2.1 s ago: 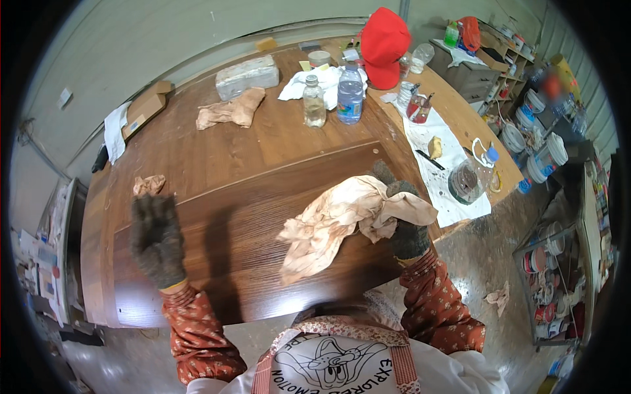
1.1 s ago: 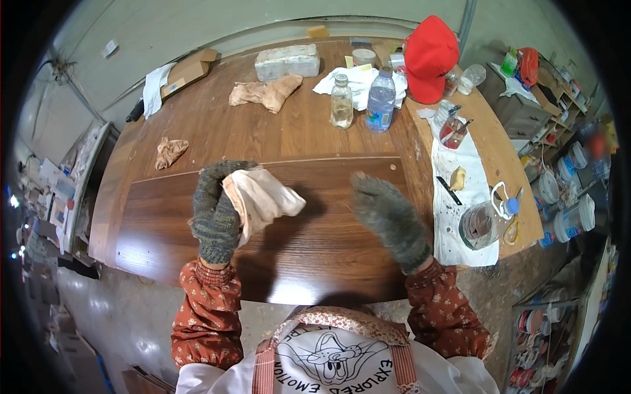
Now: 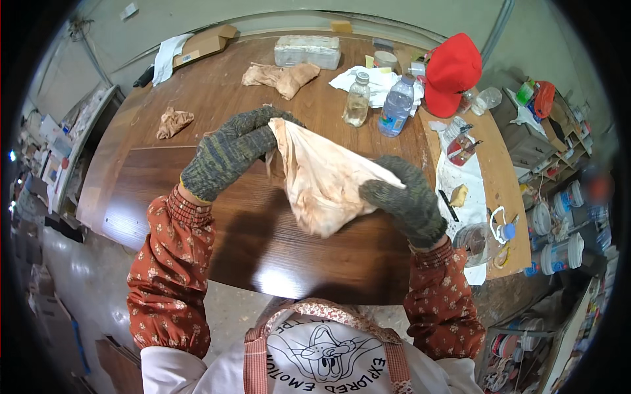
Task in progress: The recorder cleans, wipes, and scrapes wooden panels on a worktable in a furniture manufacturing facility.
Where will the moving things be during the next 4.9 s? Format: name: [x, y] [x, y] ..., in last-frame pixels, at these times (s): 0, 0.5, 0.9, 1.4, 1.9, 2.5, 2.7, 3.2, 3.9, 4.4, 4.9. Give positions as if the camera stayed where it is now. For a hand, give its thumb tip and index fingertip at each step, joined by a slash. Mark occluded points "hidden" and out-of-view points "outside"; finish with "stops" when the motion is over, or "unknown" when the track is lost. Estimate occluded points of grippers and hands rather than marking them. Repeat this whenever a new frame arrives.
stained cream wiping rag: [323, 179] [336, 180] [313, 178] [336, 209] [343, 211] [429, 125] [427, 54] [398, 86] [386, 229] [384, 256] [463, 140]
clear plastic bottle with blue label: [396, 106] [396, 106] [396, 106] [396, 106] [396, 106] [396, 106] [396, 106] [398, 112] [337, 218] [330, 184] [411, 132]
left hand: [274, 140]/[281, 124] [312, 171]/[317, 151] [303, 151]/[302, 133] [339, 197]/[344, 155] [350, 220]/[340, 179] [315, 194]/[297, 168] [292, 218]/[282, 200] [294, 219]/[286, 204] [310, 212]/[321, 186] [369, 228]/[387, 199] [338, 167]/[344, 134]
right hand: [360, 187]/[359, 170] [359, 158]/[373, 153] [357, 245]/[358, 220] [340, 220]/[361, 169] [333, 227]/[349, 172] [436, 118]/[436, 113] [427, 58]/[434, 42] [395, 98]/[394, 79] [376, 227]/[381, 208] [396, 244]/[381, 228] [456, 127]/[457, 120]

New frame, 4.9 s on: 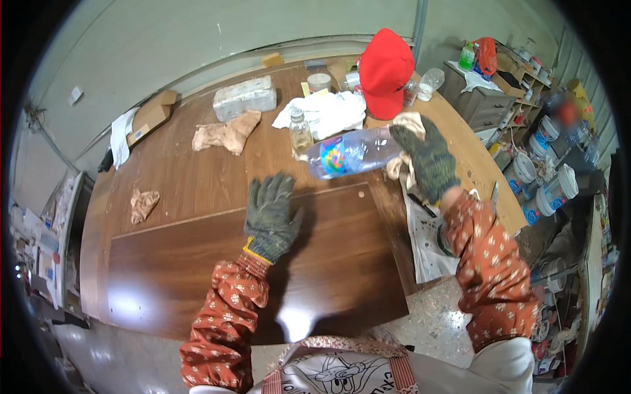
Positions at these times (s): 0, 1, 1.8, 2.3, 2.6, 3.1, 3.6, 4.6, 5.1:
stained cream wiping rag: [406, 143] [367, 197] [377, 237] [382, 233] [396, 287] [369, 175] [365, 174] [334, 180] [331, 183]
clear plastic bottle with blue label: [353, 155] [363, 117] stops
left hand: [297, 212]/[290, 180] [289, 216]/[276, 192] [284, 213]/[268, 192] [286, 212]/[271, 191] [286, 210]/[270, 190] [286, 212]/[272, 192] [288, 214]/[275, 193] [280, 209]/[276, 192] [267, 208]/[266, 194]
right hand: [394, 134]/[395, 124] [362, 216]/[365, 195] [371, 245]/[382, 222] [375, 245]/[388, 222] [387, 297]/[407, 275] [360, 180]/[373, 174] [357, 181]/[367, 176] [327, 194]/[327, 187] [318, 196]/[325, 189]

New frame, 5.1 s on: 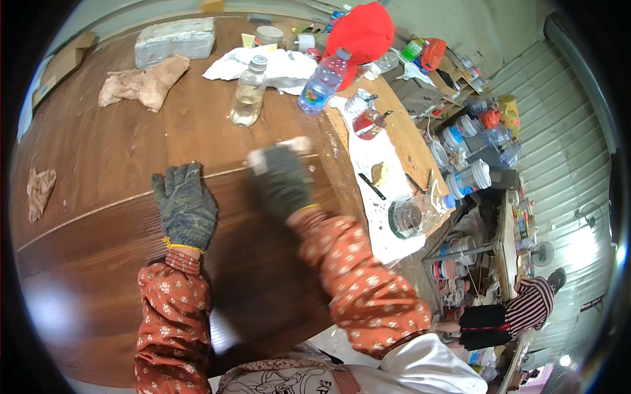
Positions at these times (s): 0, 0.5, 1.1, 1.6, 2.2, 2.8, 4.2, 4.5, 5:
stained cream wiping rag: [276, 155] [332, 184] [356, 251] [398, 288] [249, 153] [243, 151] [73, 208] [30, 241] [33, 236]
left hand: [197, 185]/[195, 166] [199, 182]/[197, 166] [202, 177]/[197, 162] [201, 179]/[194, 161] [81, 348]/[65, 338] unknown
right hand: [260, 169]/[268, 161] [322, 193]/[332, 179] [351, 265]/[363, 246] [403, 285]/[404, 273] [229, 170]/[231, 164] [231, 168]/[227, 157] [81, 234]/[72, 211] [35, 258]/[28, 239] [37, 251]/[32, 232]

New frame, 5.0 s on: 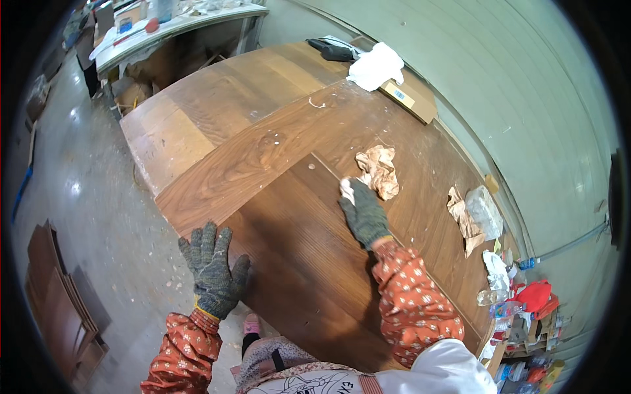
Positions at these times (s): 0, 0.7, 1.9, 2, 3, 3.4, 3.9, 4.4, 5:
stained cream wiping rag: [349, 189] [231, 202] [206, 266] [194, 247] [337, 355] outside [294, 302] [302, 325] [348, 350]
left hand: [240, 262]/[225, 233] [250, 313]/[224, 293] [290, 337]/[296, 321] [292, 339]/[299, 321] [217, 362]/[219, 347] [200, 230]/[206, 203] [260, 232]/[280, 213] [246, 218]/[268, 202] [338, 321]/[363, 309]
right hand: [341, 201]/[347, 182] [235, 225]/[227, 206] [238, 299]/[215, 282] [224, 283]/[205, 264] [333, 369]/[324, 360] outside [261, 324]/[262, 303] [261, 327]/[265, 318] [339, 351]/[345, 348]

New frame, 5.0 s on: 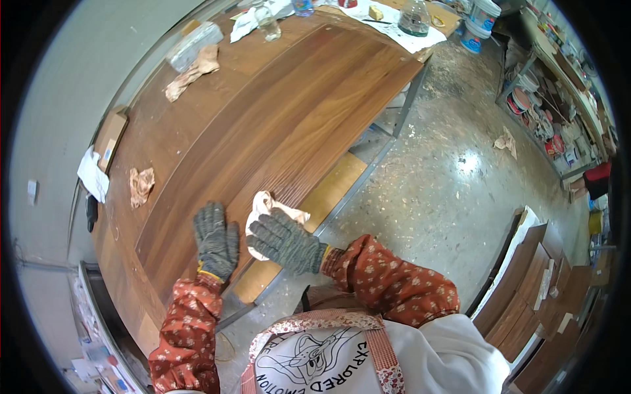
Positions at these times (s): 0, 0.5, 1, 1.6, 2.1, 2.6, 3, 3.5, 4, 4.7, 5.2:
stained cream wiping rag: [268, 215] [403, 82] [378, 95] [427, 67] [450, 103] [439, 27] [355, 11] [357, 18] stops
long dark brown wooden panel: [271, 143] [271, 143] [271, 143] [271, 143] [294, 161] [280, 169] [280, 169] [275, 185] [284, 176] [306, 179] [207, 153]
right hand: [286, 216]/[274, 215] [390, 113]/[386, 89] [368, 129]/[358, 113] [438, 84]/[427, 65] [458, 107]/[456, 99] [442, 44]/[435, 33] [364, 30]/[349, 16] [343, 84]/[327, 69] [333, 189]/[306, 173] [380, 153]/[340, 135] outside

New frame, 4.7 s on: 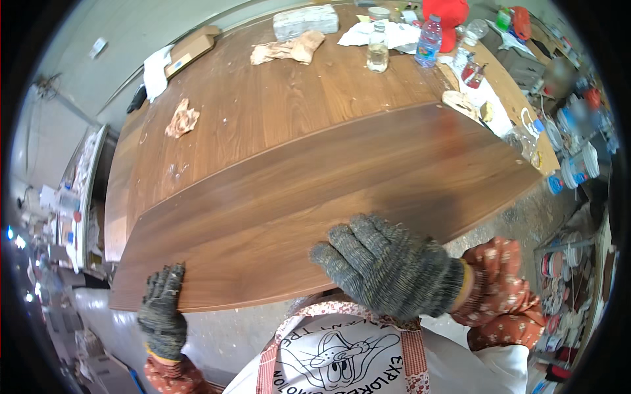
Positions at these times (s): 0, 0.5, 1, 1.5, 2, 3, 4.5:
stained cream wiping rag: [460, 104] [460, 104] [460, 104] [460, 104] [460, 104] [460, 104] [392, 85]
long dark brown wooden panel: [315, 212] [245, 138] [275, 129] [284, 164] [298, 218] [317, 176] [296, 202]
left hand: [168, 304]/[179, 269] [64, 244]/[60, 220] [83, 249]/[81, 241] [97, 230]/[87, 225] [123, 224]/[118, 229] [150, 203]/[147, 205] [218, 224]/[209, 205]
right hand: [346, 286]/[326, 249] [333, 71]/[316, 36] [500, 17]/outside [465, 89]/[468, 73] [443, 111]/[459, 120] [450, 176]/[471, 167] [400, 108]/[386, 91]

